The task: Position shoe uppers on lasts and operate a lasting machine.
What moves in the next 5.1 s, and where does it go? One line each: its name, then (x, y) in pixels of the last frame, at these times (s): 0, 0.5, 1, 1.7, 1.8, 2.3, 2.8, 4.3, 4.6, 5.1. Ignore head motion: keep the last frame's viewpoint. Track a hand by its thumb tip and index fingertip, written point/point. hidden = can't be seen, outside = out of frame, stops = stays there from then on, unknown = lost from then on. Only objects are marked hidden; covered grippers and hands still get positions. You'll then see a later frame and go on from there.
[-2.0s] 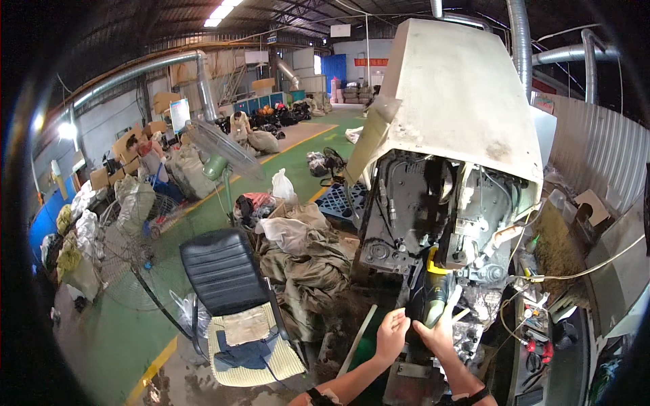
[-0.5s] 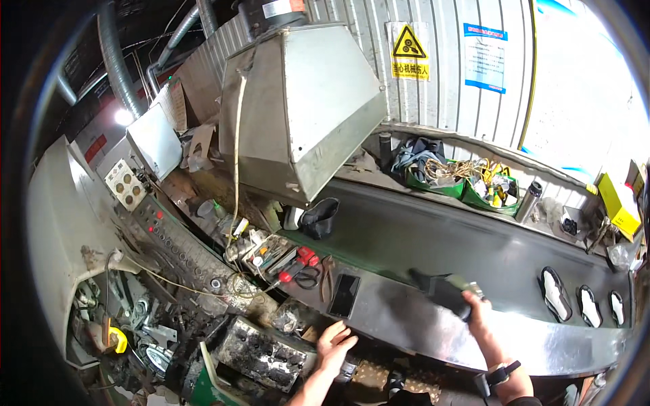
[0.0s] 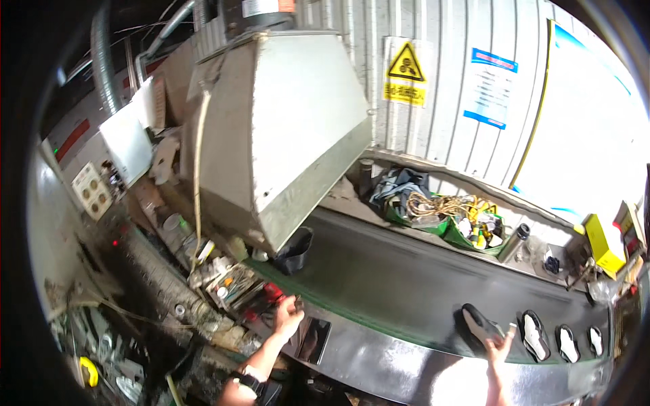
black leather shoe upper: (295, 251) (349, 298) (383, 325) (434, 353) (438, 353) (381, 371) (378, 356) outside outside (151, 395)
green shoe last: hidden hidden hidden (376, 337) (387, 353) (394, 387) (389, 373) hidden hidden hidden
left hand: (302, 313)/(295, 298) (334, 266)/(335, 267) (276, 265)/(267, 252) (377, 374)/(386, 373) (389, 394)/(398, 394) (375, 336)/(382, 344) (375, 320)/(370, 318) (151, 400)/(162, 400) outside outside/(152, 405)
right hand: (488, 343)/(508, 330) (395, 328)/(412, 325) (408, 338)/(408, 334) (449, 380)/(451, 364) (451, 382)/(454, 363) outside/(396, 399) (374, 401)/(391, 385) outside outside (157, 389)/(159, 386)

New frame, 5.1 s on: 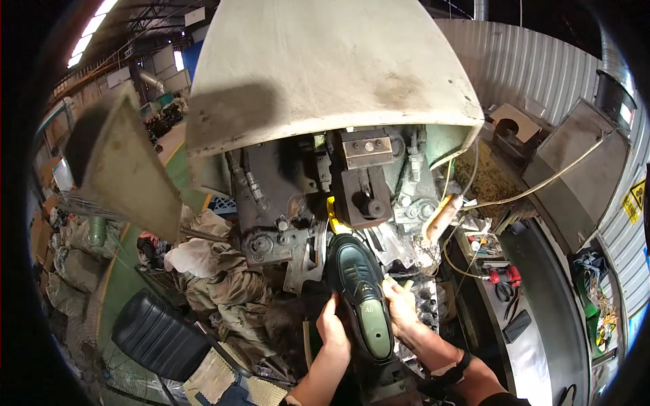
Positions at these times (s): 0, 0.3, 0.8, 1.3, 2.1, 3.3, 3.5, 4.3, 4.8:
green shoe last: (373, 325) (379, 328) (374, 338) (373, 343) (372, 342) (372, 342) (372, 343) (378, 338) (377, 336)
left hand: (332, 294)/(341, 291) (335, 296)/(348, 291) (333, 299)/(337, 297) (334, 302)/(339, 300) (334, 294)/(342, 294) (333, 300)/(339, 298) (334, 299)/(340, 300) (337, 305)/(359, 296) (338, 302)/(360, 295)
right hand: (383, 282)/(378, 279) (385, 284)/(380, 280) (381, 285)/(382, 277) (383, 286)/(383, 277) (384, 288)/(384, 278) (382, 287)/(384, 279) (382, 284)/(385, 275) (388, 292)/(365, 298) (391, 291)/(368, 298)

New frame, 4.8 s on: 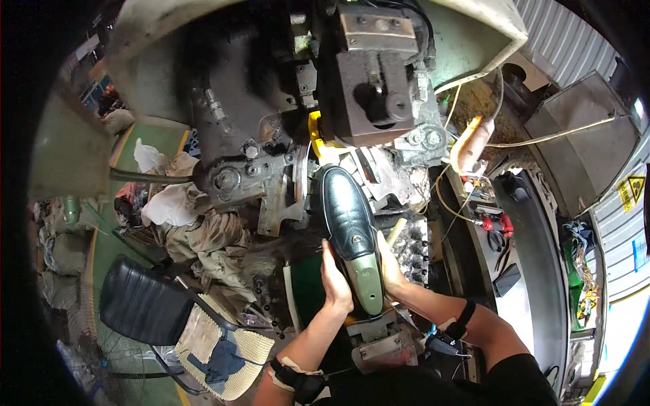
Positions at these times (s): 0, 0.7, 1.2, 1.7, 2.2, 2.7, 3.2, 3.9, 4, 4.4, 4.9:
black leather shoe upper: (346, 215) (350, 220) (346, 215) (346, 213) (349, 214) (345, 216) (345, 216) (355, 218) (355, 218) (364, 239) (443, 310)
green shoe last: (366, 281) (358, 251) (354, 247) (354, 245) (354, 247) (354, 258) (354, 258) (363, 255) (364, 254) (397, 253) (465, 360)
left hand: (322, 244)/(346, 235) (378, 260)/(332, 238) (377, 257)/(328, 236) (377, 256)/(329, 235) (377, 258)/(330, 237) outside unknown
right hand: (381, 231)/(355, 239) (399, 269)/(399, 255) (398, 267)/(397, 254) (399, 265)/(397, 251) (400, 262)/(400, 251) (403, 263)/(406, 258) (404, 261)/(407, 256) (350, 292)/(385, 228) (347, 290)/(383, 227) (389, 304)/(394, 247) (447, 381)/(484, 326)

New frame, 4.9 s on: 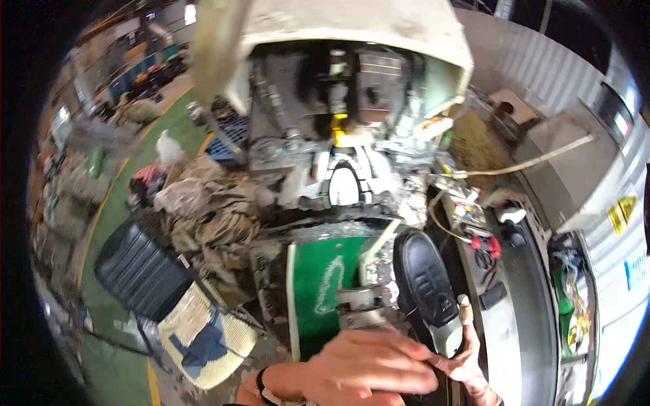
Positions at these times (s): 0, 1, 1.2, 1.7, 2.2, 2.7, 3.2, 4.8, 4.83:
black leather shoe upper: (425, 281) (532, 357) (531, 376) (536, 388) stops
green shoe last: (446, 334) (535, 368) (528, 378) (535, 389) stops
black leather shoe upper: (514, 233) (514, 233) (514, 233) (514, 233) (503, 311) (506, 341) (506, 369) (456, 359) (456, 359)
green shoe last: (512, 214) (512, 214) (512, 214) (512, 214) (505, 223) (499, 233) (530, 318) (491, 375) (490, 376)
left hand: (411, 387)/(422, 374) (480, 339)/(479, 330) (444, 324)/(441, 318) (499, 268)/(505, 250) (522, 255)/(523, 250) (491, 246)/(491, 226) (506, 333)/(513, 338) (499, 344)/(497, 331) (499, 342)/(496, 331)
right hand: (429, 358)/(463, 302) (536, 372)/(531, 371) (537, 390)/(534, 393) (514, 365)/(521, 359) (522, 332)/(519, 340) (518, 356)/(513, 356) (508, 392)/(504, 382) (467, 380)/(486, 377) (467, 379)/(485, 377)

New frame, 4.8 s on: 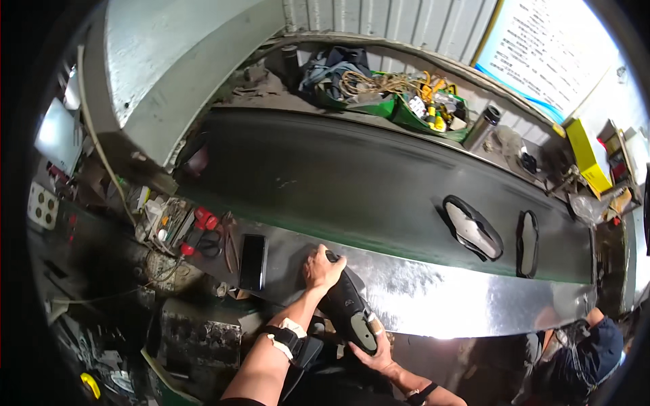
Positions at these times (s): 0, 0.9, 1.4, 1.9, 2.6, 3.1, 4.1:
black leather shoe upper: (342, 299) (231, 366) (162, 363) (163, 355) stops
green shoe last: (363, 330) outside outside (136, 394) (169, 403) (169, 402) outside
left hand: (343, 261)/(326, 254) (142, 383)/(151, 380) outside (142, 402)/(144, 401) (151, 397)/(155, 395) (153, 395)/(154, 392) (148, 399)/(150, 391)
right hand: (351, 345)/(370, 318) (199, 392)/(199, 385) (148, 395)/(140, 382) (129, 376)/(130, 375) (143, 371)/(146, 345) (143, 369)/(144, 351) (141, 378)/(140, 361)

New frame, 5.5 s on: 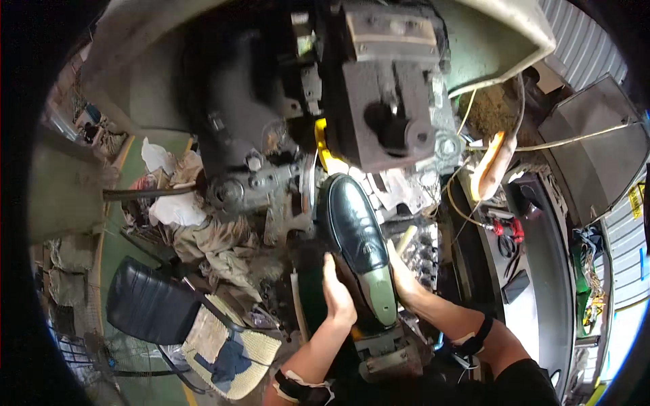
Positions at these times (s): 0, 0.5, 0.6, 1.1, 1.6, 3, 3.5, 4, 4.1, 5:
black leather shoe upper: (352, 228) (357, 225) (363, 222) (370, 210) (363, 210) (376, 228) (378, 236) (379, 231) (378, 231) (372, 241)
green shoe last: (379, 293) (380, 292) (387, 288) (401, 266) (394, 258) (394, 257) (396, 260) (398, 257) (398, 258) (389, 269)
left hand: (324, 251)/(345, 242) (328, 249)/(351, 241) (330, 250)/(349, 243) (352, 249)/(344, 242) (401, 262)/(352, 239) (399, 263)/(358, 240) (407, 273)/(366, 245) (410, 275)/(366, 245) (412, 275)/(367, 245) (404, 272)/(365, 244)
right hand: (387, 239)/(365, 240) (393, 252)/(371, 260) (400, 250)/(376, 255) (417, 259)/(410, 249) (420, 273)/(424, 267) (423, 272)/(428, 267) (430, 274)/(436, 260) (437, 274)/(445, 249) (439, 274)/(447, 251) (397, 278)/(418, 228)

